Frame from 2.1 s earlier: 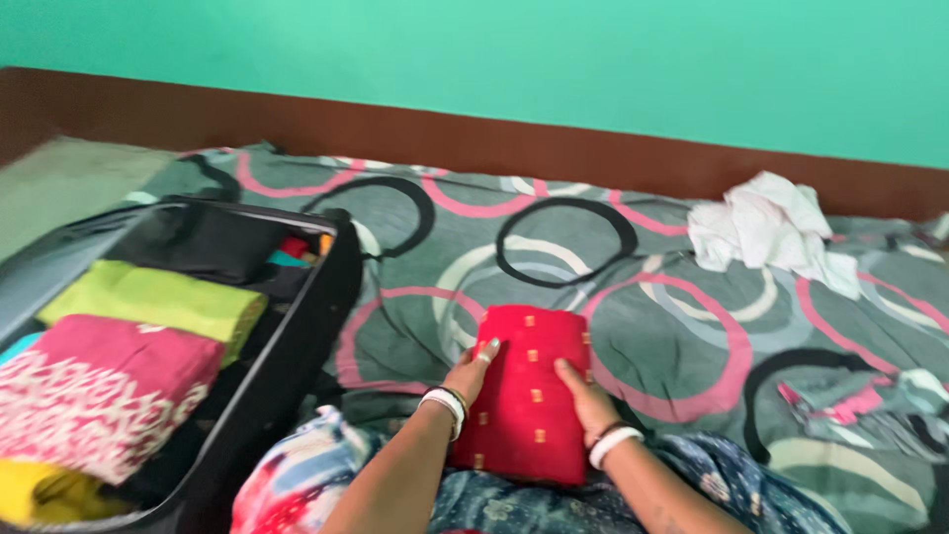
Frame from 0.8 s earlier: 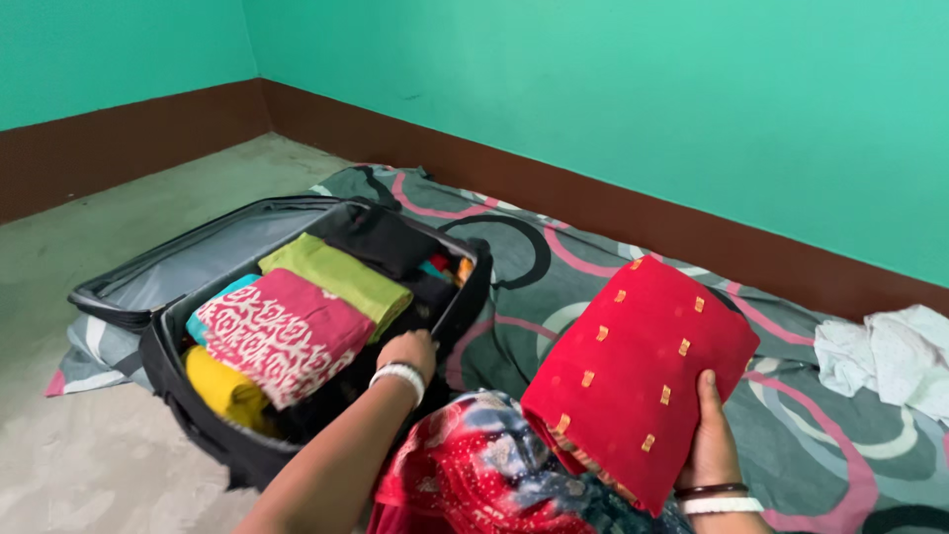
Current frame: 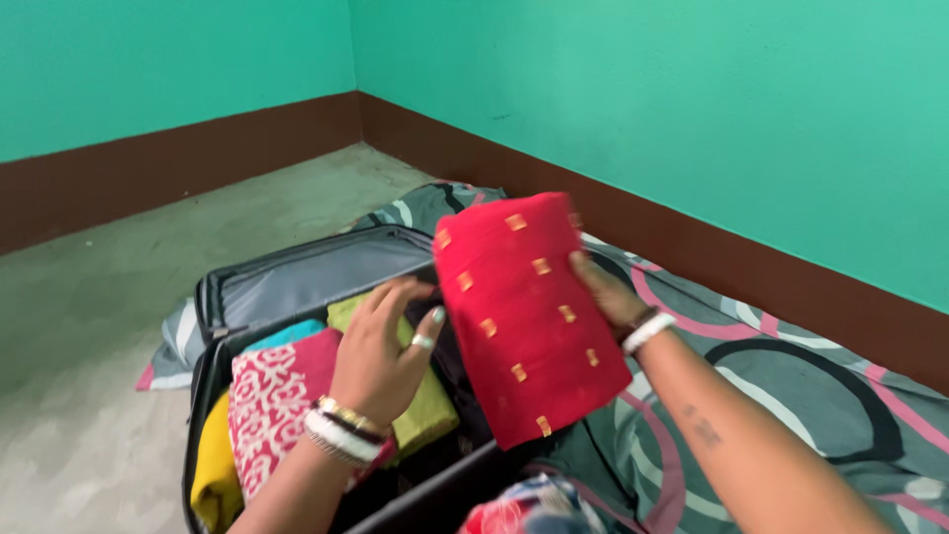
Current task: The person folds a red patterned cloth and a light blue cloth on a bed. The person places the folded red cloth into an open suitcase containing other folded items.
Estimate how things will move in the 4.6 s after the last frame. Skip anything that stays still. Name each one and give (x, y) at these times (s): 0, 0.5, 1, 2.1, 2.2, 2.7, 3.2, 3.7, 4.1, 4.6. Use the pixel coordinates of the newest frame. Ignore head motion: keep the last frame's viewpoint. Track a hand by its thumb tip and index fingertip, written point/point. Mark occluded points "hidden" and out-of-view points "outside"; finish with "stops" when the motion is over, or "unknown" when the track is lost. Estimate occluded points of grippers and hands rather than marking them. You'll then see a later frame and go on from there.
folded red cloth with gold motifs: (526, 316) (491, 368) (475, 358) (492, 363) (495, 361) (484, 363) (486, 348) (486, 354) (491, 352) (484, 373)
left hand: (440, 321)/(427, 297) (510, 321)/(503, 295) (507, 317)/(503, 289) (518, 330)/(507, 301) (520, 320)/(508, 293) (508, 318)/(503, 291) (431, 295)/(434, 291) (453, 270)/(447, 262) (444, 278)/(439, 271) (486, 318)/(491, 314)
right hand: (577, 260)/(546, 272) (511, 323)/(523, 310) (489, 401)/(521, 331) (519, 334)/(533, 317) (532, 328)/(553, 301) (479, 367)/(506, 303) (462, 386)/(495, 310) (438, 352)/(441, 294) (439, 339)/(440, 299) (439, 341)/(439, 321)

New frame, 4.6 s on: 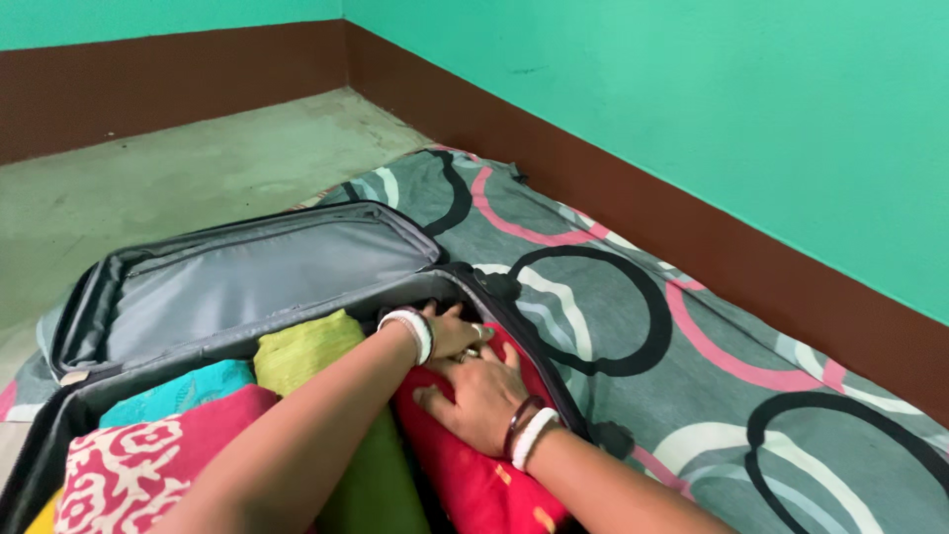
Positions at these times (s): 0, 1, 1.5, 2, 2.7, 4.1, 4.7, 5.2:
folded red cloth with gold motifs: (477, 430) (478, 417) (481, 412) (475, 407) (426, 386) stops
left hand: (485, 348)/(491, 337) (511, 345)/(475, 315) (543, 367)/(498, 307) (529, 399)/(481, 314) (593, 525)/(576, 459) outside/(628, 533) outside outside
right hand: (420, 402)/(422, 364) outside/(431, 409) (464, 531)/(475, 519) outside/(450, 512) outside outside outside unknown

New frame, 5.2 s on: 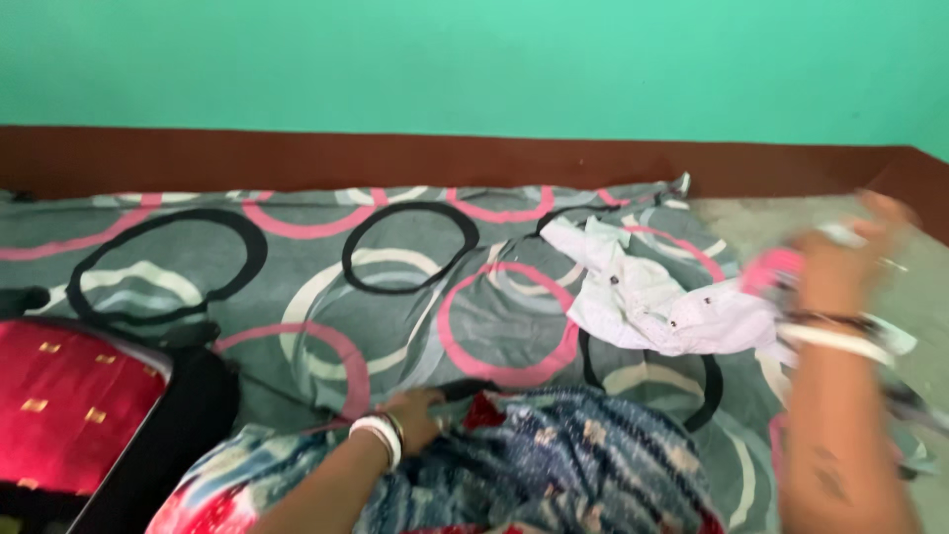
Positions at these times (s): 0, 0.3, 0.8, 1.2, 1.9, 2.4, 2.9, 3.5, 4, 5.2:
grey-blue cloth with ring pattern: (801, 289) (445, 276) (435, 370) (424, 365) (430, 302) (413, 339) (431, 358) (417, 345) (414, 349) (421, 346)
white dotted shirt: (660, 301) (649, 318) stops
left hand: (446, 420)/(440, 403) (390, 351)/(408, 363) (358, 356)/(332, 370) (376, 377)/(359, 380) (356, 316)/(362, 317) (402, 372)/(389, 327) (391, 373)/(361, 345) (374, 363)/(345, 340) (387, 372)/(369, 344) (421, 378)/(410, 350)
right hand: (788, 232)/(838, 199) (511, 255)/(491, 233) (523, 325)/(519, 324) (479, 354)/(479, 348) (512, 294)/(514, 284) (420, 360)/(416, 331) (498, 343)/(522, 323) (484, 338)/(502, 316) (454, 357)/(467, 327) (425, 375)/(430, 344)

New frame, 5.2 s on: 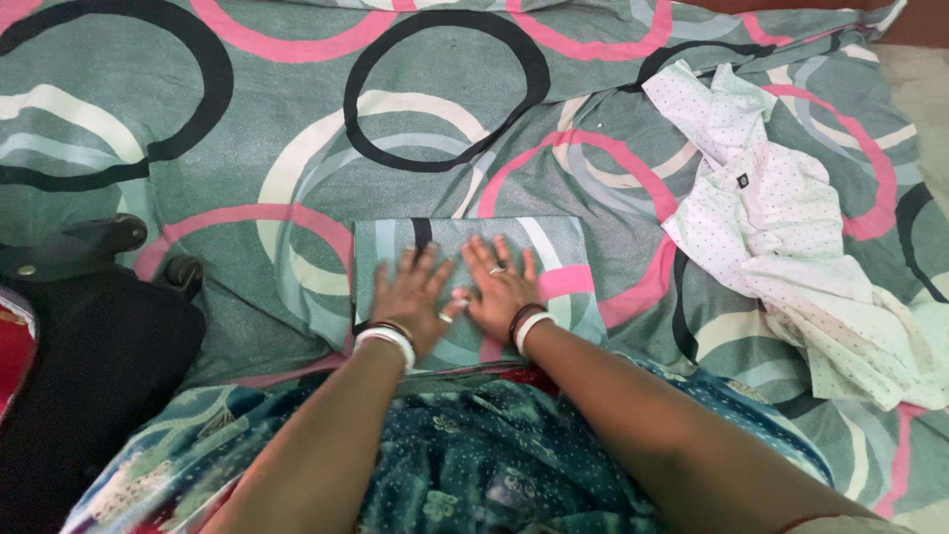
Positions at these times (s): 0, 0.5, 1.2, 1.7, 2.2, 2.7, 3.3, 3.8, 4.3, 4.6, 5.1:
grey-blue cloth with ring pattern: (472, 289) (466, 286) (460, 273) (471, 284) (470, 264) (456, 260) (460, 273) (439, 283) (447, 290) (431, 301) (298, 338)
left hand: (460, 299)/(448, 256) (467, 289)/(448, 241) (381, 296)/(338, 238) (362, 269)/(350, 264) (308, 253)/(302, 231) (342, 300)/(304, 226) (382, 305)/(329, 227) (432, 284)/(405, 220) (432, 296)/(409, 220) (385, 289)/(388, 198) (177, 334)/(156, 257)
right hand: (464, 289)/(474, 245) (463, 286)/(471, 240) (543, 265)/(572, 245) (581, 251)/(575, 247) (634, 219)/(632, 200) (586, 257)/(592, 204) (557, 252)/(563, 200) (452, 297)/(453, 222) (516, 228)/(522, 177) (481, 287)/(461, 226) (350, 357)/(336, 277)

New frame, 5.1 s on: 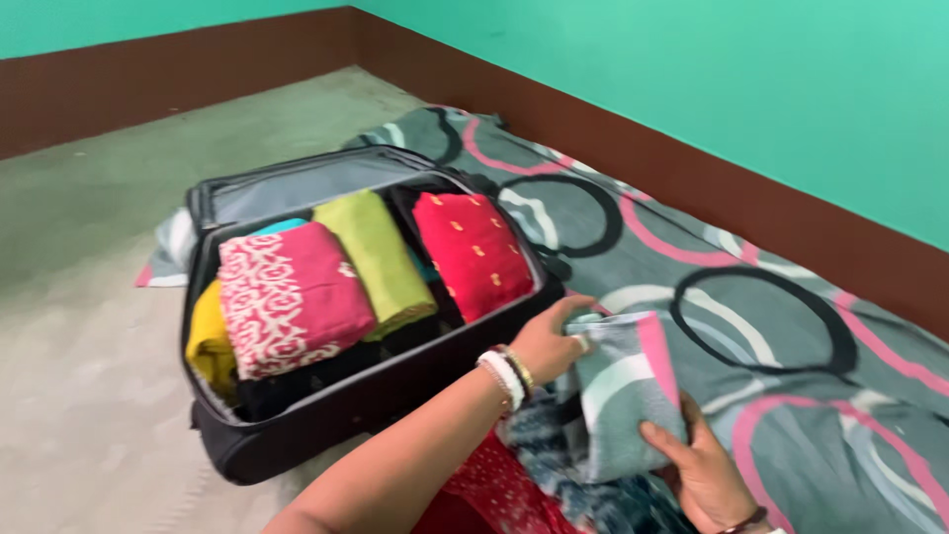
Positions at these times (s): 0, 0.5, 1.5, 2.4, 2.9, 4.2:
grey-blue cloth with ring pattern: (623, 393) (396, 256) (388, 243) hidden hidden (390, 303)
white dotted shirt: hidden hidden hidden outside outside (744, 464)
left hand: (582, 347)/(591, 310) (380, 237)/(367, 189) (423, 273)/(414, 237) (523, 357)/(516, 325) (606, 424)/(607, 411) (690, 391)/(745, 354)
right hand: (647, 425)/(654, 380) (455, 298)/(454, 247) (401, 368)/(424, 290) outside (869, 495)/(901, 515) (827, 421)/(837, 402)

